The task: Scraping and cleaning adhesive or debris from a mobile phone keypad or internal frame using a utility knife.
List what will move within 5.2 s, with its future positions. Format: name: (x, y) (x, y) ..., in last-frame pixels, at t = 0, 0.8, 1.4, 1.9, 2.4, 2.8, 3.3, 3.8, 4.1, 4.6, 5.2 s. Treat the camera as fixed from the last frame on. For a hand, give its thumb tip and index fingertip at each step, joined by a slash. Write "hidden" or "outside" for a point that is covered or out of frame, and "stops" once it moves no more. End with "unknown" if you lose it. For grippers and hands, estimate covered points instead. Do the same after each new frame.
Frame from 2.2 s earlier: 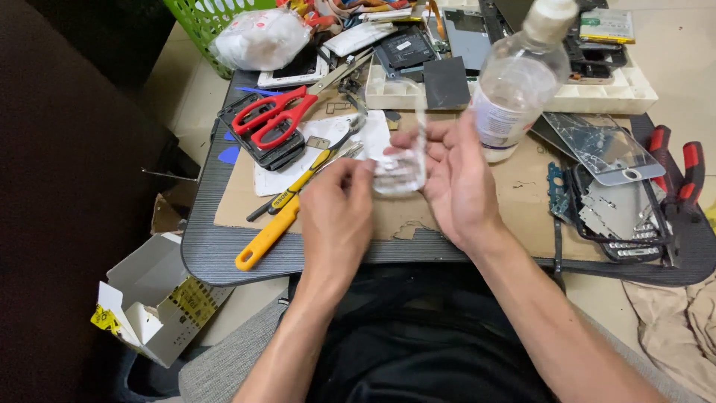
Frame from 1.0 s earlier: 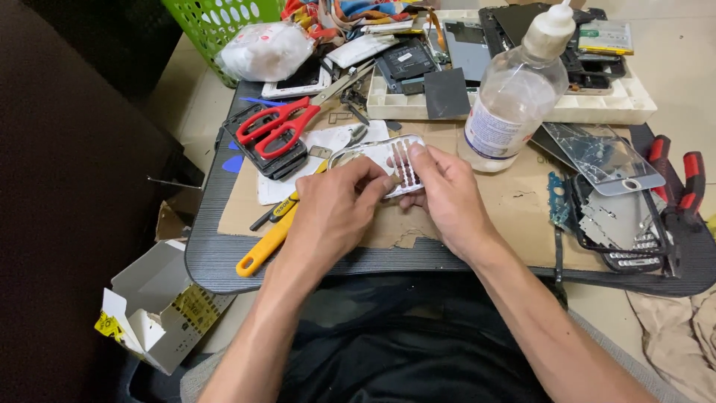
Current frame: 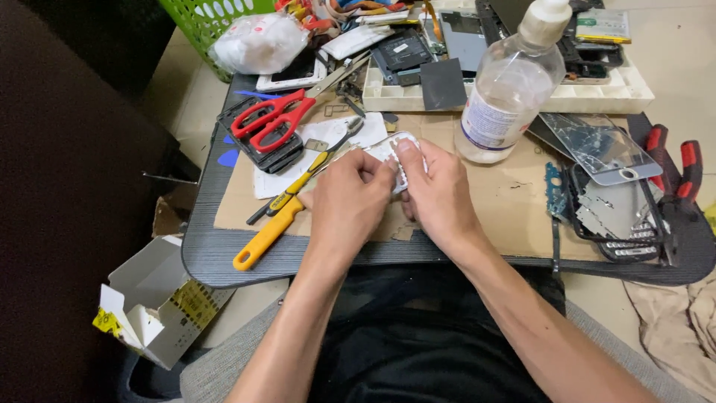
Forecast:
left hand: (391, 166)/(386, 182) (385, 170)/(384, 166) (392, 180)/(388, 181) (386, 164)/(380, 165) (387, 169)/(384, 169) (390, 171)/(386, 172) (397, 177)/(393, 174) (397, 178)/(391, 177) (396, 178)/(390, 177) (396, 181)/(391, 178) (376, 154)/(371, 156)

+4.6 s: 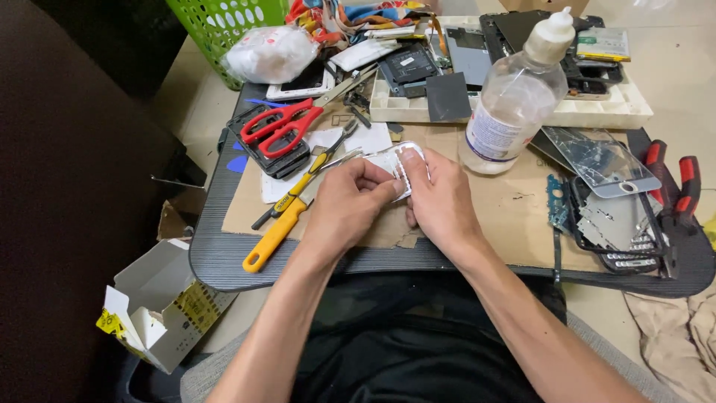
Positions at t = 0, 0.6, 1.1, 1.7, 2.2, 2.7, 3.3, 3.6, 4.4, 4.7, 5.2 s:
white phone keypad frame: (385, 174) (380, 178) (382, 178) (385, 179) (386, 179) (389, 170) (390, 178) (399, 178) (415, 168) stops
yellow-handled knife: (292, 213) (292, 213) (292, 213) (292, 213) (292, 213) (292, 213) (292, 213) (292, 213) (292, 213) (288, 222) (273, 223)
left hand: (398, 187)/(392, 184) (378, 160)/(373, 163) (380, 161)/(375, 165) (373, 158)/(370, 162) (377, 154)/(372, 153) (374, 140)/(371, 138) (363, 176)/(364, 173) (355, 176)/(357, 170) (337, 157)/(335, 150) (366, 163)/(366, 161) (340, 136)/(346, 134)
right hand: (409, 155)/(398, 186) (402, 158)/(396, 194) (404, 158)/(399, 196) (399, 157)/(394, 192) (404, 155)/(399, 184) (415, 160)/(411, 151) (417, 178)/(432, 185) (411, 186)/(425, 172) (414, 175)/(417, 174) (403, 178)/(404, 177) (415, 167)/(420, 156)

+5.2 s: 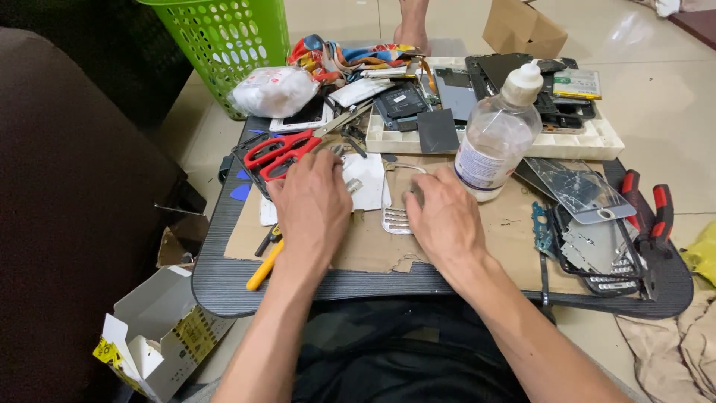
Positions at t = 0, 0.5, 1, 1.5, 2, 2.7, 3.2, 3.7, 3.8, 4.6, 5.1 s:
yellow-handled knife: (277, 252) (309, 203) (313, 197) (325, 203) (328, 198) (301, 219) (308, 211) stops
metal tweezers: hidden hidden (327, 171) (338, 174) (392, 158) (360, 194) (381, 197) (380, 209) (379, 209) (386, 214) (378, 210)
left hand: (337, 168)/(342, 165) (314, 175)/(316, 162) (313, 171)/(324, 156) (327, 174)/(336, 159) (354, 189)/(352, 169) (354, 163)/(364, 165) (383, 198)/(395, 194) (393, 207)/(395, 205) (393, 208)/(395, 205) (395, 216)/(399, 214) (391, 209)/(395, 212)
right hand: (408, 195)/(413, 185) (413, 187)/(407, 175) (373, 190)/(365, 184) (358, 192)/(350, 191) (396, 172)/(388, 181) (390, 214)/(375, 209) (415, 197)/(410, 195) (418, 207)/(406, 194) (417, 207)/(408, 194) (414, 210)/(429, 194) (437, 195)/(455, 183)

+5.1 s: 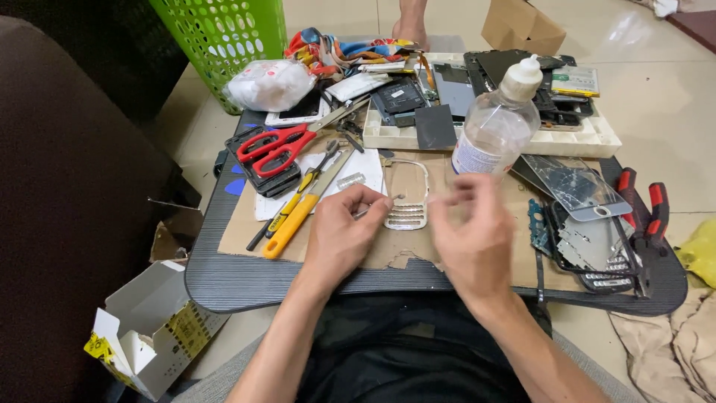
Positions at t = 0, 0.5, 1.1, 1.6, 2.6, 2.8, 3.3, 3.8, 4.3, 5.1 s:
clear plastic bottle with white nozzle: (496, 133) (477, 132) (482, 158) (476, 165) (475, 166) (475, 166) (475, 165) (474, 166) (473, 165) (491, 123)
metal tweezers: (374, 208) (371, 204) (362, 193) (362, 197) (363, 198) (363, 198) (363, 199) (363, 199) (362, 198) (368, 205)
left hand: (386, 208)/(390, 210) (385, 199)/(387, 202) (374, 188)/(378, 195) (375, 191)/(380, 199) (375, 192)/(380, 202) (375, 193)/(380, 202) (375, 193)/(380, 202) (375, 193)/(380, 204) (374, 193)/(380, 200) (383, 199)/(385, 206)
right hand: (433, 194)/(451, 182) (444, 151)/(505, 108) (477, 183)/(479, 128) (471, 189)/(467, 136) (476, 196)/(465, 140) (475, 195)/(464, 140) (480, 196)/(464, 141) (479, 197)/(463, 142) (475, 195)/(464, 139) (473, 145)/(521, 108)

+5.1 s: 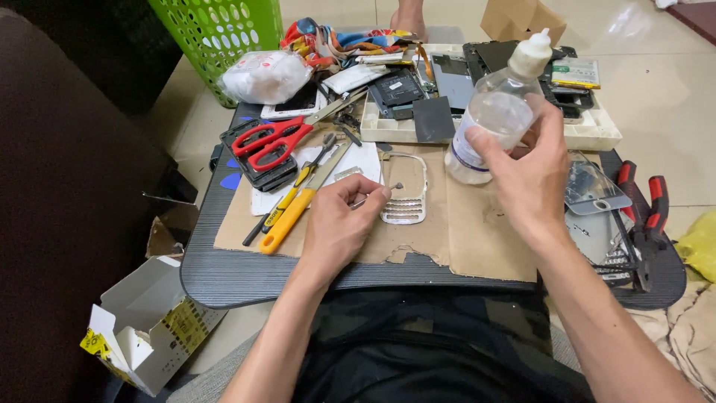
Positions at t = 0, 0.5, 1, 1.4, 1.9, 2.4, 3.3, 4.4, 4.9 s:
metal tweezers: (368, 199) (365, 202) (365, 214) (379, 206) (379, 206) (379, 206) (378, 206) (378, 206) (377, 211)
left hand: (384, 193)/(386, 201) (382, 196)/(385, 199) (377, 210)/(374, 215) (372, 208)/(370, 217) (373, 211)/(369, 221) (370, 209)/(368, 219) (374, 213)/(371, 225) (372, 205)/(366, 218) (376, 222)/(370, 234)
right hand: (476, 138)/(527, 100) (437, 187)/(439, 172) (386, 211)/(389, 193) (382, 218)/(386, 204) stops

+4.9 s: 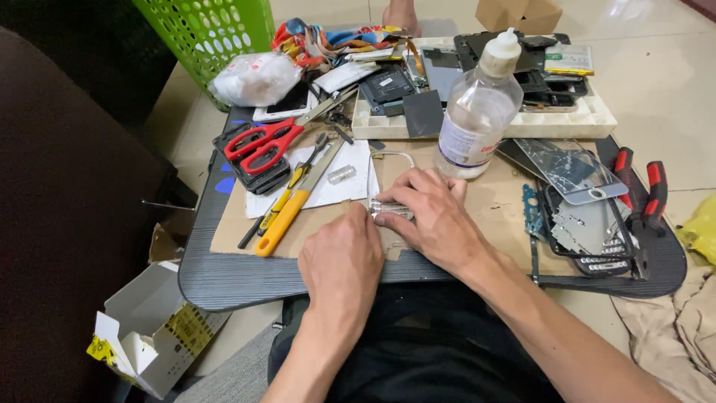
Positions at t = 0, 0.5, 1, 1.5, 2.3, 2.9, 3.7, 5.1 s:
white phone keypad frame: (392, 188) (391, 189) (389, 185) (385, 179) (372, 171) stops
metal tweezers: (369, 209) (369, 201) (368, 198) (342, 214) (360, 210) (373, 200) (376, 202) hidden
left hand: (369, 219)/(364, 232) (362, 204)/(362, 216) (364, 205)/(361, 214) (345, 207)/(348, 211) (366, 204)/(365, 212) (371, 208)/(368, 217) stops
right hand: (374, 219)/(378, 201) (374, 217)/(379, 202) (375, 214)/(380, 194) (375, 210)/(413, 170) (388, 182)/(407, 206) stops

